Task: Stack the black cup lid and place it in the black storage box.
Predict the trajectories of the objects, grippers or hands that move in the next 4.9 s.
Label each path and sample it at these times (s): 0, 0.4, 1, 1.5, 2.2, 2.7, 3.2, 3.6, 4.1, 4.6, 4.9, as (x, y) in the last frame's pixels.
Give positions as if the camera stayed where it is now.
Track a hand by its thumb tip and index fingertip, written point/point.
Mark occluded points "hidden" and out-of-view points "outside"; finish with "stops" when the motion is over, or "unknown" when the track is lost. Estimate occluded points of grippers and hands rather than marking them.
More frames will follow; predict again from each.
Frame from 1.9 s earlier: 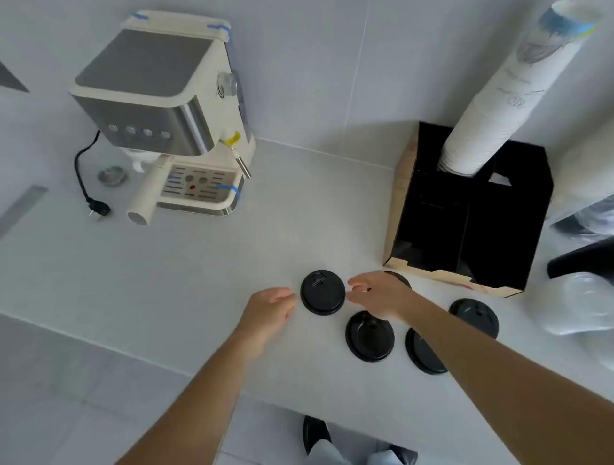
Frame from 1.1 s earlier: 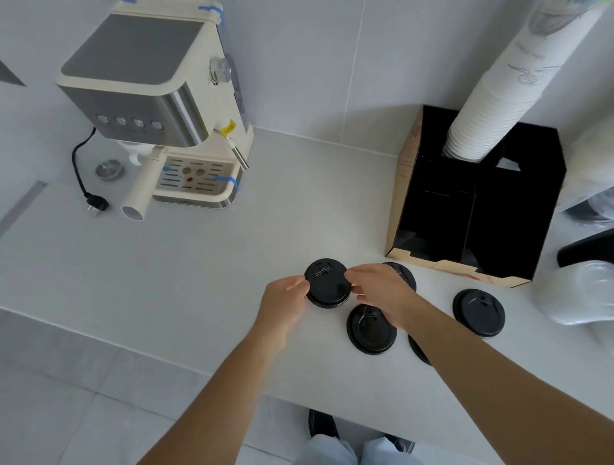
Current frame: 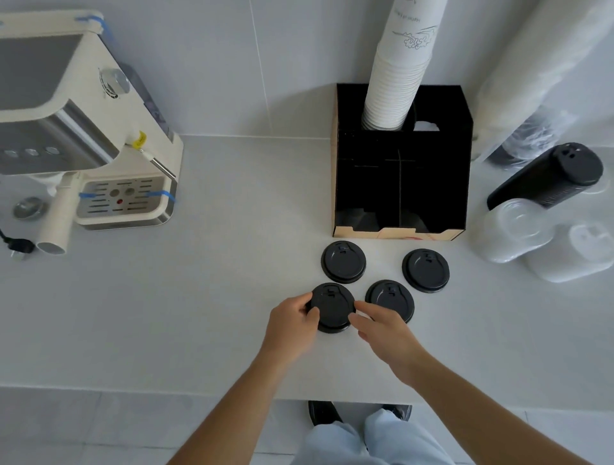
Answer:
black cup lid: (332, 306) (329, 308) (387, 305) (396, 301) (433, 281) (439, 269) (428, 267) (414, 271) (352, 264) (344, 259) (346, 259)
left hand: (312, 312)/(321, 314) (315, 310)/(323, 308) (367, 307)/(370, 290) (381, 302)/(381, 287) (412, 280)/(421, 263) (421, 268)/(426, 255) (414, 265)/(412, 257) (400, 270)/(391, 260) (335, 257)/(333, 259) (325, 248)/(321, 247) (334, 241)/(332, 249)
right hand: (350, 318)/(345, 320) (347, 315)/(347, 319) (410, 316)/(405, 304) (418, 308)/(413, 298) (459, 287)/(451, 276) (465, 275)/(456, 266) (449, 276)/(440, 264) (434, 271)/(429, 263) (372, 254)/(366, 250) (363, 247)/(358, 246) (359, 245)/(357, 248)

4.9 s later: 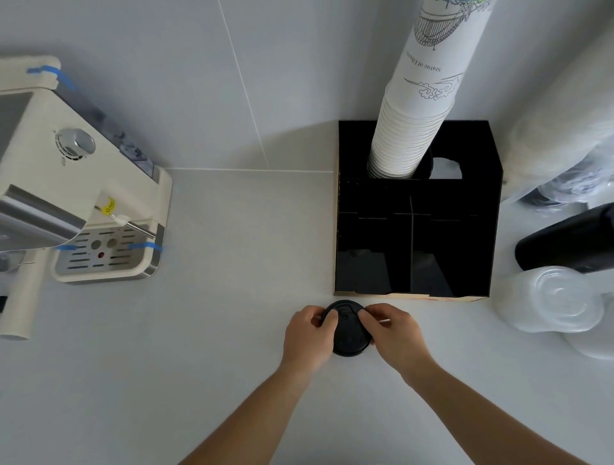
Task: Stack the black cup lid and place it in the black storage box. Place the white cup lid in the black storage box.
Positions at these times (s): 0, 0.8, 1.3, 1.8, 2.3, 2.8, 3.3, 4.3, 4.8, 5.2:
black cup lid: (347, 328) (346, 326) (351, 336) (379, 291) (369, 259) (368, 258) (370, 260) (365, 260) stops
left hand: (333, 308)/(332, 314) (330, 334)/(318, 350) (338, 343)/(338, 344) (363, 308)/(363, 291) (354, 251)/(365, 252) (352, 236)/(359, 250) (359, 231)/(359, 252) (307, 252)/(342, 261) (317, 279)/(347, 276) (499, 308)/(505, 303)
right hand: (363, 310)/(361, 312) (361, 309)/(364, 332) (373, 341)/(371, 340) (406, 296)/(402, 284) (394, 235)/(373, 251) (397, 223)/(378, 245) (396, 229)/(374, 244) (440, 255)/(412, 257) (525, 310)/(488, 305) outside

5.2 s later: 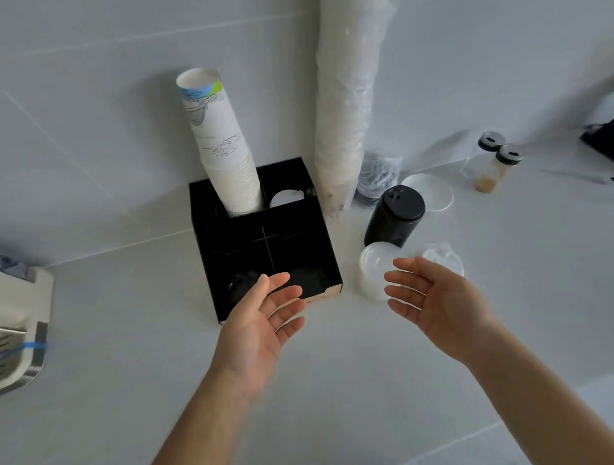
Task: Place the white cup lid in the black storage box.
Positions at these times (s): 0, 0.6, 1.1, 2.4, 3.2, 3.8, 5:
stack of white cup lids: (444, 259) (444, 259) (444, 259) (453, 266) (411, 217) (330, 196) (283, 165)
left hand: (268, 280)/(291, 277) (379, 283)/(390, 289) (428, 285)/(425, 286) (453, 283)/(449, 277) (411, 228)/(397, 227) (320, 202)/(318, 204) (278, 162)/(280, 173)
right hand: (410, 262)/(392, 264) (486, 243)/(472, 247) (466, 264)/(461, 263) (469, 265)/(459, 258) (435, 210)/(422, 207) (346, 179)/(340, 182) (298, 157)/(297, 165)

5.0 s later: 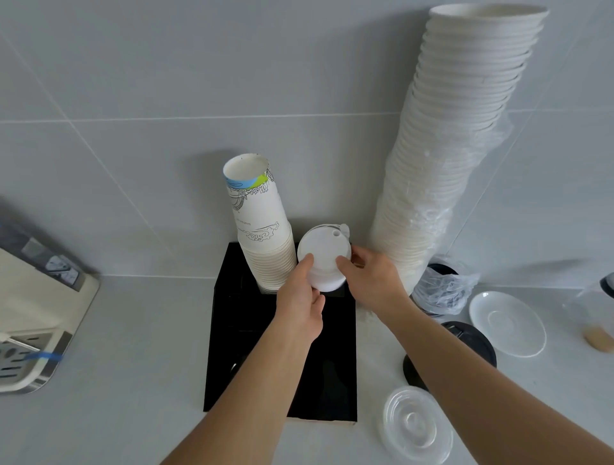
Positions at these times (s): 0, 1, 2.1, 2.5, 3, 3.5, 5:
stack of white cup lids: (324, 256) (327, 258) (324, 268) stops
left hand: (316, 255)/(319, 262) (312, 252)/(315, 260) (317, 289)/(316, 293) (320, 293)/(319, 289) (299, 333)/(308, 317) (334, 437)/(347, 435) (396, 433)/(393, 427)
right hand: (341, 256)/(340, 260) (342, 258)/(346, 276) (338, 290)/(340, 276) (342, 293)/(341, 281) (387, 328)/(376, 318) (483, 426)/(462, 412) (444, 430)/(435, 426)

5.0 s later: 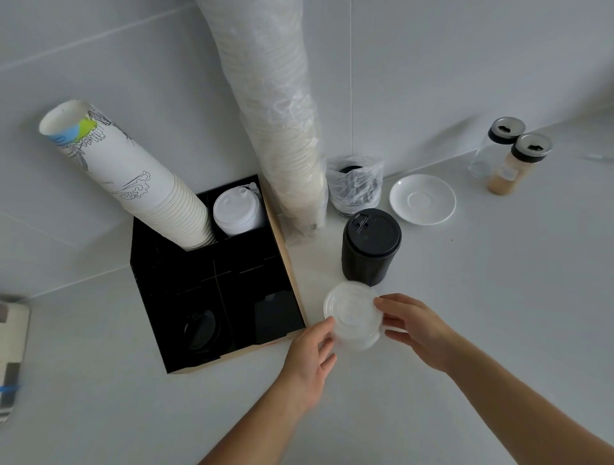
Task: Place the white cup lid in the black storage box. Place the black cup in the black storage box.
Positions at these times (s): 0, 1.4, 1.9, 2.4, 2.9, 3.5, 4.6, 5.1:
stack of translucent lids: (353, 314) (240, 309) (250, 309) (258, 308) (266, 296) (265, 294) (264, 301) (264, 301)
left hand: (335, 322)/(335, 319) (228, 330)/(231, 327) (236, 323)/(242, 315) (245, 321)/(250, 315) (263, 298)/(262, 304) (257, 293)/(258, 301) (331, 262)/(332, 264) (357, 236)/(358, 252)
right hand: (374, 303)/(370, 304) (237, 291)/(240, 285) (251, 289)/(252, 279) (288, 279)/(280, 288) (293, 284)/(281, 299) (298, 281)/(287, 294) (401, 216)/(397, 205) (371, 227)/(368, 222)

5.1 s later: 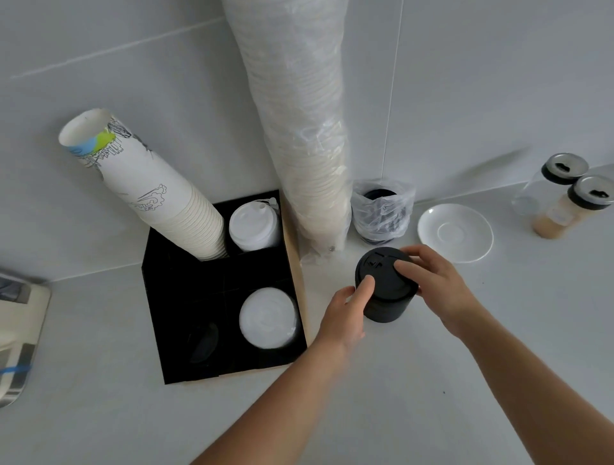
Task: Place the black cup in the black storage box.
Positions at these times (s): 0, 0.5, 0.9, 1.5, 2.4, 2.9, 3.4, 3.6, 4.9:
black cup-shaped stack of lids: (387, 283) (387, 279) (385, 275) (382, 284) (223, 339) (128, 337) (167, 327) (165, 330) (179, 323)
left hand: (376, 274)/(375, 289) (373, 270)/(375, 285) (370, 264)/(373, 278) (360, 264)/(370, 281) (141, 370)/(220, 317) (39, 353)/(122, 323) (116, 340)/(154, 330) (132, 345)/(151, 336) (123, 328)/(183, 326)
right hand: (393, 264)/(390, 258) (389, 259)/(383, 257) (413, 255)/(384, 260) (411, 261)/(383, 262) (223, 331)/(224, 305) (106, 325)/(137, 305) (168, 309)/(156, 312) (168, 311)/(147, 316) (188, 305)/(188, 298)

